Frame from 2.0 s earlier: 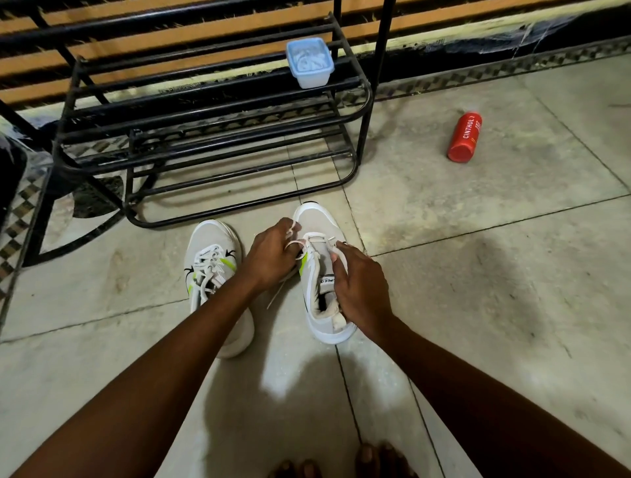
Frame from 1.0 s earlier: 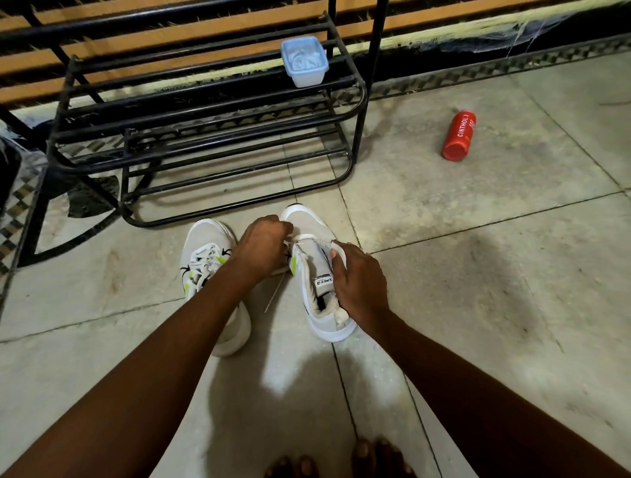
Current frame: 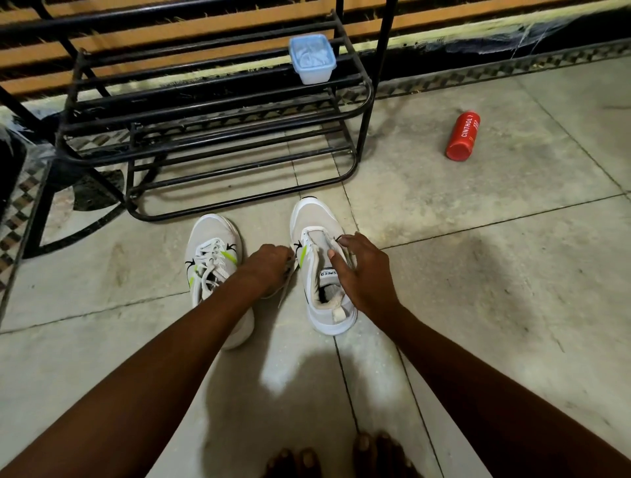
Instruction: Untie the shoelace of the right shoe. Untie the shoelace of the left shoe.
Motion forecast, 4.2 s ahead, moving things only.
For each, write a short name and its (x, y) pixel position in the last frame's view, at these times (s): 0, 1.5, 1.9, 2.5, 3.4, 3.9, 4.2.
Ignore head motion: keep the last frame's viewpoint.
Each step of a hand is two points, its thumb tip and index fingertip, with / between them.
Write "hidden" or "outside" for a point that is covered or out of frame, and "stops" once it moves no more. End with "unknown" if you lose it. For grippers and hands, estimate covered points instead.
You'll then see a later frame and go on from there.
white sneaker with lime stripe: (321, 266) (342, 266) (342, 266) (334, 268) (331, 266) (329, 263) (328, 258)
white shoelace: (286, 278) (414, 232) (382, 256) (382, 256) (396, 230) stops
left hand: (287, 272)/(283, 259) (418, 231)/(407, 232) (341, 244)/(353, 226) (323, 266)/(324, 245) (322, 265)/(318, 239) (321, 261)/(314, 246) (317, 254)/(312, 241)
right hand: (334, 250)/(339, 243) (430, 236)/(422, 240) (380, 252)/(382, 242) (429, 229)/(419, 230) (415, 231)/(411, 226) (343, 276)/(348, 258) (352, 265)/(352, 250)

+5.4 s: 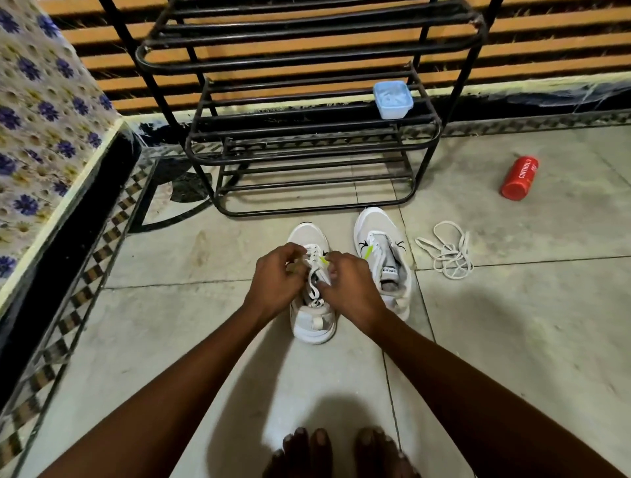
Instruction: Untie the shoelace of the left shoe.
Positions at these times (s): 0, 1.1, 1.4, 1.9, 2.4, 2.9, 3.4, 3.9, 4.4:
white shoelace: (314, 266) (315, 266) (318, 268) (303, 261) (316, 264) (292, 256) (304, 262) (318, 262) (312, 257)
left hand: (303, 266)/(306, 257) (312, 269)/(310, 263) (298, 271)/(308, 269) (263, 239)/(265, 230) (305, 262)/(309, 260) (214, 210)/(211, 204) (299, 285)/(295, 260) (302, 290)/(302, 269) (301, 291)/(298, 266)
right hand: (318, 283)/(325, 266) (326, 272)/(327, 274) (328, 273)/(329, 277) (329, 278)/(330, 284) (328, 276)/(330, 282) (328, 279)/(330, 282) (323, 280)/(313, 262) (335, 246)/(337, 250) (319, 236)/(327, 245)

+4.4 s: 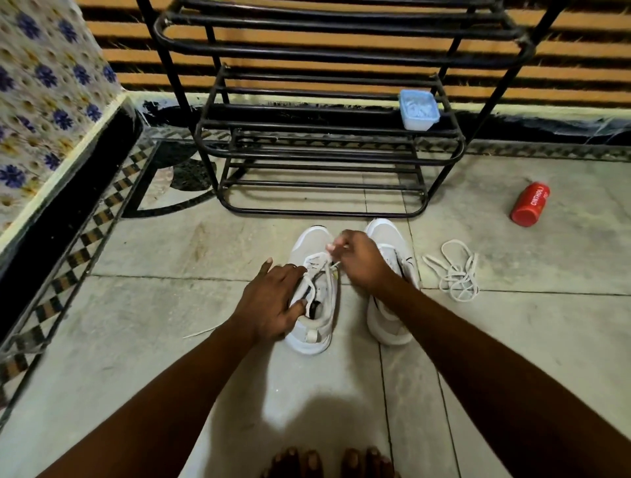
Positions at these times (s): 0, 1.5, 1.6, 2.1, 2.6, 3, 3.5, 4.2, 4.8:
white shoelace: (319, 266) (319, 266) (325, 261) (325, 268) (327, 265) (333, 264) (329, 266) (329, 267) (323, 262)
left hand: (305, 299)/(302, 272) (308, 300)/(303, 275) (307, 300)/(303, 276) (307, 301)/(304, 280) (308, 300)/(302, 282) (308, 299)/(305, 278) (303, 274)/(298, 288) (318, 271)/(313, 270) (323, 271)/(317, 272)
right hand: (329, 244)/(336, 254) (349, 249)/(341, 248) (366, 234)/(360, 224) (360, 230)/(355, 226) (350, 248)/(372, 252) (378, 235)/(395, 241) (394, 247)/(387, 243) (328, 297)/(335, 288) (333, 288)/(333, 279)

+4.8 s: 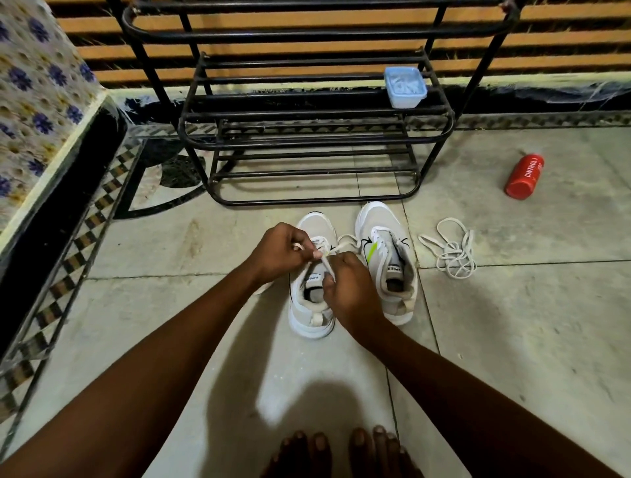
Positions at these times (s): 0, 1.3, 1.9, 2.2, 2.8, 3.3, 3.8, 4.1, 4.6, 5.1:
white shoelace: (317, 249) (320, 250) (312, 255) (273, 256) (307, 251) (306, 250) (315, 251) (314, 247) (318, 250) (321, 250)
left hand: (318, 258)/(312, 259) (298, 248)/(304, 242) (306, 254)/(312, 252) (222, 226)/(222, 219) (309, 267)/(291, 223) (314, 280)/(304, 240) (313, 281)/(302, 245) stops
right hand: (329, 274)/(329, 265) (334, 276)/(332, 270) (335, 280)/(330, 265) (339, 279)/(335, 272) (328, 273)/(319, 247) (325, 254)/(316, 238) (335, 241)/(325, 247) (326, 237)/(330, 237) (330, 249)/(334, 252) (335, 258)/(326, 238)

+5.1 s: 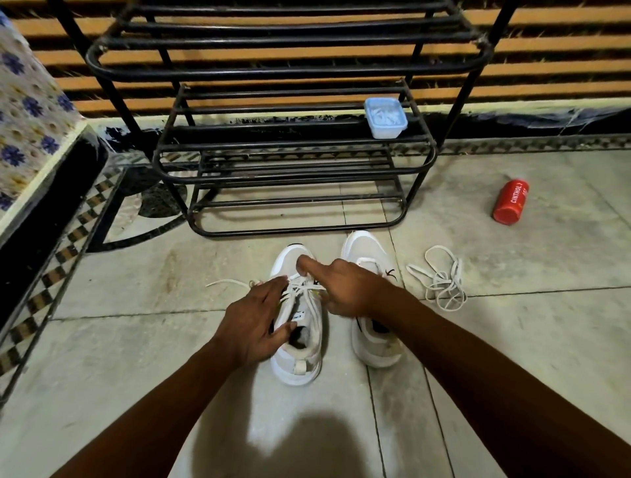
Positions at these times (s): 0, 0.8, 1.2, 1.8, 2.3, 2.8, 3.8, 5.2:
left hand: (294, 321)/(285, 279) (295, 322)/(283, 282) (294, 322)/(284, 280) (294, 322)/(285, 279) (292, 321)/(284, 279) (280, 313)/(286, 283) (293, 290)/(291, 287) (293, 282)/(294, 284)
right hand: (317, 295)/(308, 273) (321, 279)/(310, 270) (329, 243)/(327, 250) (324, 244)/(339, 256) (320, 260)/(334, 273) (341, 264)/(338, 279) (314, 317)/(313, 300) (315, 314)/(316, 298)

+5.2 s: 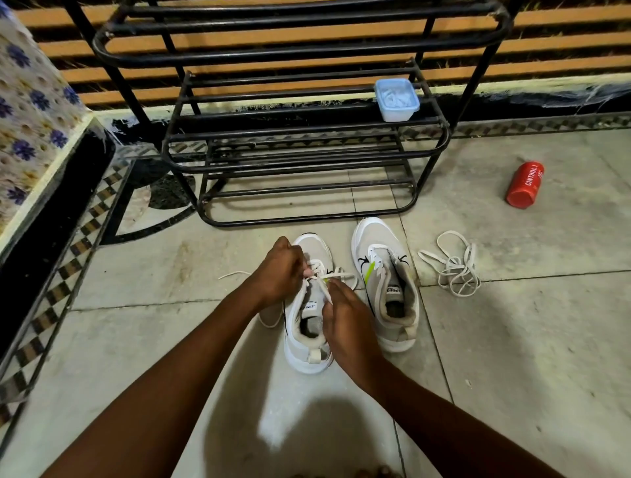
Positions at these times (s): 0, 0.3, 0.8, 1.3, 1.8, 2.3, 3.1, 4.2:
white shoelace: (315, 274) (294, 272) (300, 271) (308, 275) (269, 278) (311, 270) stops
left hand: (306, 270)/(307, 272) (234, 249)/(239, 245) (294, 256)/(291, 259) (308, 280)/(304, 271) (231, 227)/(235, 238) (313, 304)/(305, 261) (308, 304)/(300, 266) (307, 305)/(298, 265)
right hand: (329, 300)/(329, 286) (333, 309)/(330, 286) (324, 296)/(328, 286) (329, 307)/(330, 290) (336, 304)/(335, 294) (322, 295)/(323, 258) (321, 256)/(324, 252) (323, 242)/(330, 248)

